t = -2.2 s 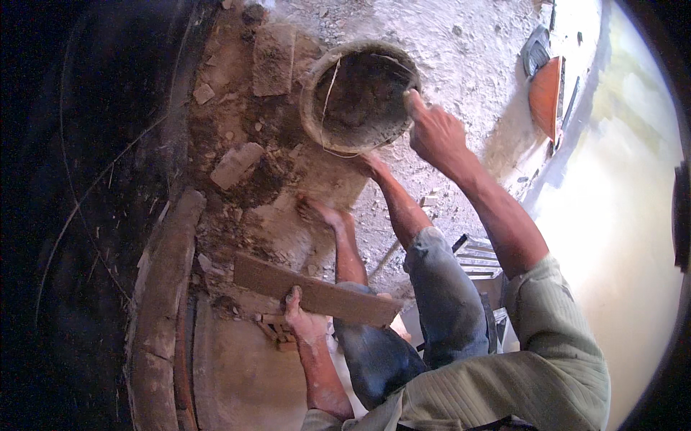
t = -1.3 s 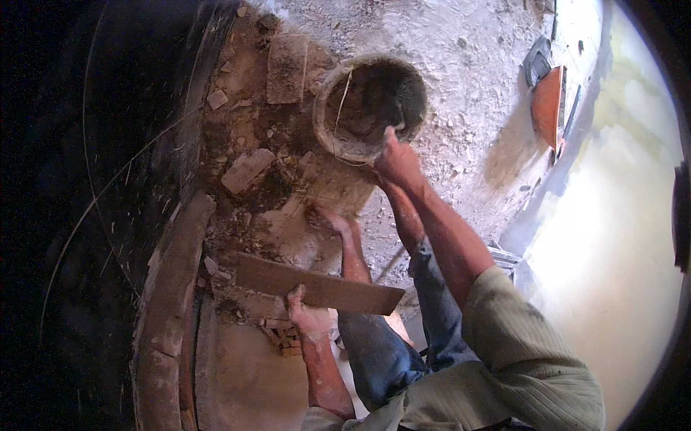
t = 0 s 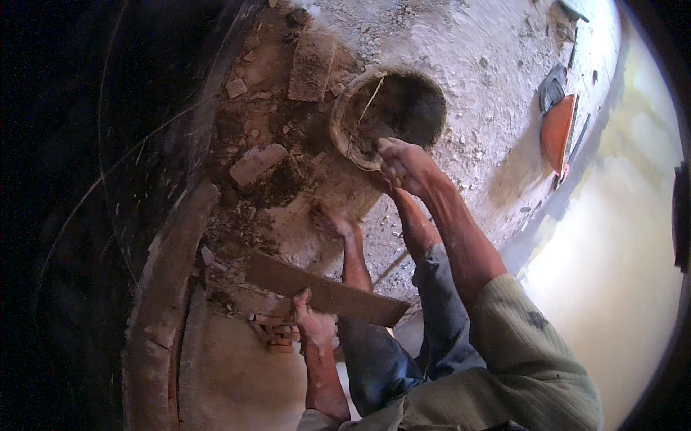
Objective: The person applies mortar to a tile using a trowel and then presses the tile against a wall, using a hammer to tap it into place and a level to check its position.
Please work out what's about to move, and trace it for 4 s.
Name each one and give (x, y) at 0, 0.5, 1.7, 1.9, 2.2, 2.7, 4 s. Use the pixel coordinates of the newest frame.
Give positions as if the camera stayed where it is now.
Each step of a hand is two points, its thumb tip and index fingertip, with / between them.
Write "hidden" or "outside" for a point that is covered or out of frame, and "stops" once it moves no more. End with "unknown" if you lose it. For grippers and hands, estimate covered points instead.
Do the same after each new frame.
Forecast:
long narrow brown tile: (326, 294) (321, 291) (318, 269) (310, 277) (317, 267) (317, 261) (310, 249)
wooden-handled trowel: (375, 143) (413, 113) (406, 128) (427, 113) (419, 120) (403, 135) (420, 109)
left hand: (300, 293)/(308, 283) (302, 291)/(306, 282) (296, 271)/(301, 260) (292, 277)/(292, 265) (301, 269)/(299, 256) (296, 264)/(301, 251) (291, 255)/(294, 243)
right hand: (386, 150)/(381, 147) (404, 161)/(404, 137) (420, 162)/(417, 145) (444, 151)/(436, 132) (444, 159)/(437, 140) (430, 176)/(420, 157) (447, 145)/(443, 131)

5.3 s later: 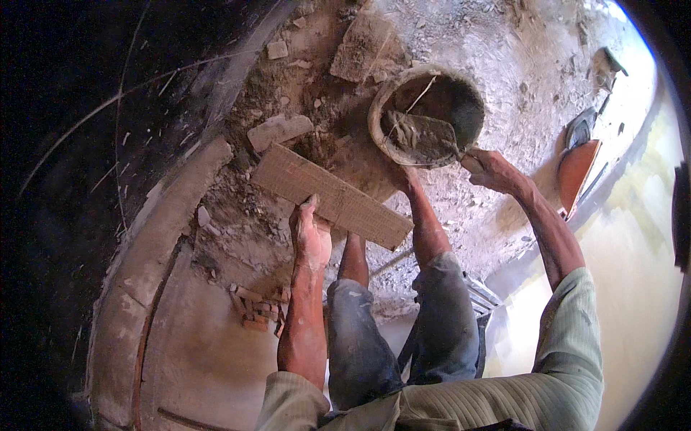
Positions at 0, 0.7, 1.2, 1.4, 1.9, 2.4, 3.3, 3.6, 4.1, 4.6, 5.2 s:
long narrow brown tile: (331, 197) (364, 157) (375, 151) (375, 153) (371, 152) (326, 154) (296, 184) (294, 175) (323, 160) (341, 147) (351, 139)
wooden-handled trowel: (438, 139) (486, 198) (486, 221) (490, 222) (500, 231) (506, 176) (441, 141) (453, 157) (480, 188) (498, 197) (522, 186)
left hand: (308, 198)/(313, 189) (348, 169)/(354, 154) (350, 167)/(363, 148) (341, 167)/(359, 148) (328, 162)/(350, 146) (275, 163)/(294, 153) (253, 198)/(263, 187) (254, 193)/(261, 184) (279, 172)/(299, 157) (292, 162)/(308, 151) (299, 150)/(315, 138)
right hand: (475, 177)/(469, 160) (498, 273)/(514, 244) (497, 286)/(513, 267) (501, 285)/(516, 270) (512, 289)/(528, 270) (519, 243)/(530, 219) (470, 170)/(462, 160) (492, 202)/(482, 179) (498, 257)/(508, 227) (516, 260)/(525, 237) (529, 256)/(547, 228)

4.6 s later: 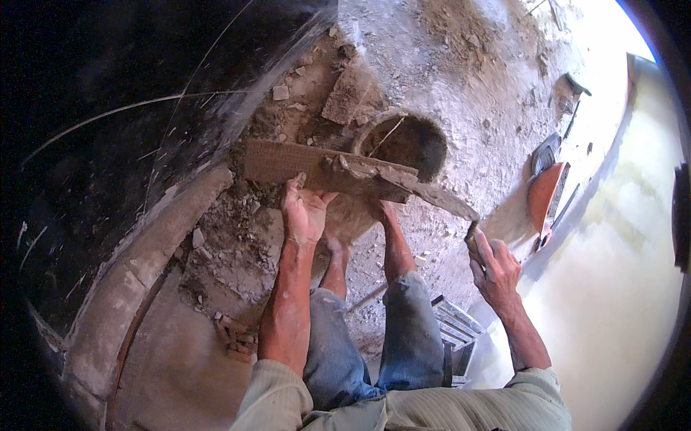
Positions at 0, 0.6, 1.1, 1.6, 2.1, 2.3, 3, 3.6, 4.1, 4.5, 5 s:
long narrow brown tile: (328, 170) (337, 165) (312, 197) (308, 207) (317, 198) (333, 191) (377, 191) (372, 189) (362, 187) (358, 182) (363, 189)
wooden-handled trowel: (453, 205) (472, 193) (428, 156) (414, 167) (425, 180) (441, 188) (420, 199) (396, 180) (441, 189) (440, 187) (444, 210)
left hand: (290, 179)/(302, 172) (296, 171)/(308, 164) (287, 193)/(295, 185) (280, 202)/(291, 194) (291, 191)/(301, 188) (303, 189)/(314, 185) (348, 184)/(362, 185) (354, 183)/(367, 179) (333, 183)/(346, 186) (324, 175)/(341, 182) (326, 180)/(342, 184)
right hand: (477, 258)/(479, 233) (487, 252)/(496, 222) (447, 180)/(443, 169) (434, 183)/(434, 180) (459, 211)/(452, 196) (477, 236)/(472, 213) (440, 283)/(446, 241) (422, 271)/(426, 228) (461, 271)/(476, 233) (477, 262)/(481, 226) (486, 268)/(479, 241)

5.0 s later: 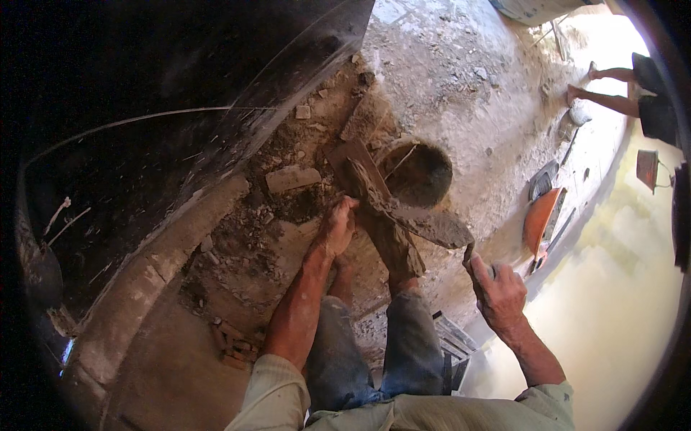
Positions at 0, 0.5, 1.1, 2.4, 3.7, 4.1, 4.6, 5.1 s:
long narrow brown tile: (377, 209) (378, 206) (387, 208) (380, 216) (350, 215) (337, 216) (337, 204) (376, 202)
wooden-handled trowel: (448, 230) (461, 224) (458, 190) (440, 169) (438, 188) (422, 190) (436, 211) (433, 209)
left hand: (344, 198)/(358, 203) (349, 191)/(359, 199) (358, 195)/(371, 206) (357, 207)/(359, 212) (322, 203)/(326, 213) (304, 203)/(309, 208) (308, 194)/(316, 195) (343, 195)/(354, 197)
right hand: (483, 281)/(477, 257) (489, 279)/(489, 252) (497, 249)/(491, 213) (487, 229)/(483, 195) (462, 213)/(460, 208) (444, 207)/(441, 206) (473, 239)/(476, 235) (454, 273)/(462, 246)

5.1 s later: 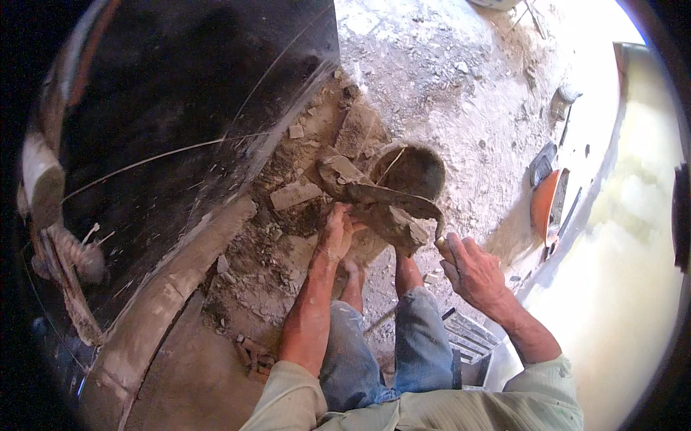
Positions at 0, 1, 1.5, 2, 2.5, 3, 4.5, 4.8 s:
long narrow brown tile: (370, 207) (375, 211) (360, 203) (346, 198) (343, 198) (338, 198) (317, 282) (313, 284)
wooden-handled trowel: (420, 206) (432, 178) (444, 217) (465, 237) (482, 240) (458, 241) (418, 189) (418, 189)
left hand: (338, 203)/(349, 204) (343, 205)/(358, 205) (320, 197)/(332, 196) (303, 194)/(317, 201) (295, 196)/(309, 201) (298, 204)/(311, 204) (268, 302)/(277, 279) (262, 288)/(272, 270)
right hand: (449, 266)/(453, 238) (456, 255)/(465, 220) (477, 266)/(478, 242) (496, 281)/(498, 257) (502, 286)/(509, 266) (474, 298)/(482, 280) (441, 262)/(440, 230) (459, 220)/(462, 213)

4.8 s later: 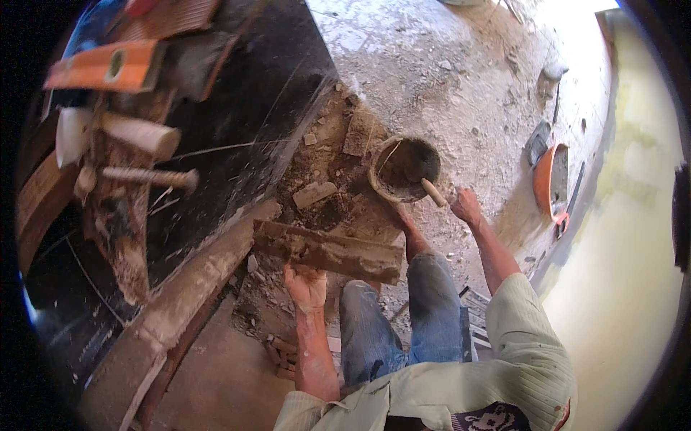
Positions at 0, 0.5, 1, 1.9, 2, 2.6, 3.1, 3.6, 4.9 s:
long narrow brown tile: (327, 252) (335, 249) (334, 243) (348, 226) (355, 223) (363, 239) (339, 255) (320, 282) outside
wooden-handled trowel: (418, 177) (408, 177) (418, 177) (421, 186) (427, 187) (400, 186) (431, 179) (400, 196) hidden
left hand: (287, 258)/(294, 242) (294, 244)/(305, 230) (294, 236)/(307, 226) (317, 218)/(327, 217) (323, 217)/(333, 216) (326, 219)/(334, 208) (291, 243)/(304, 232) (278, 272)/(285, 270) outside
right hand: (454, 199)/(457, 194) (407, 201)/(416, 201) (427, 200)/(428, 195) (448, 216)/(448, 211) (455, 227)/(455, 215) (435, 204)/(438, 192) (456, 217)/(453, 202) (400, 220)/(393, 211) outside

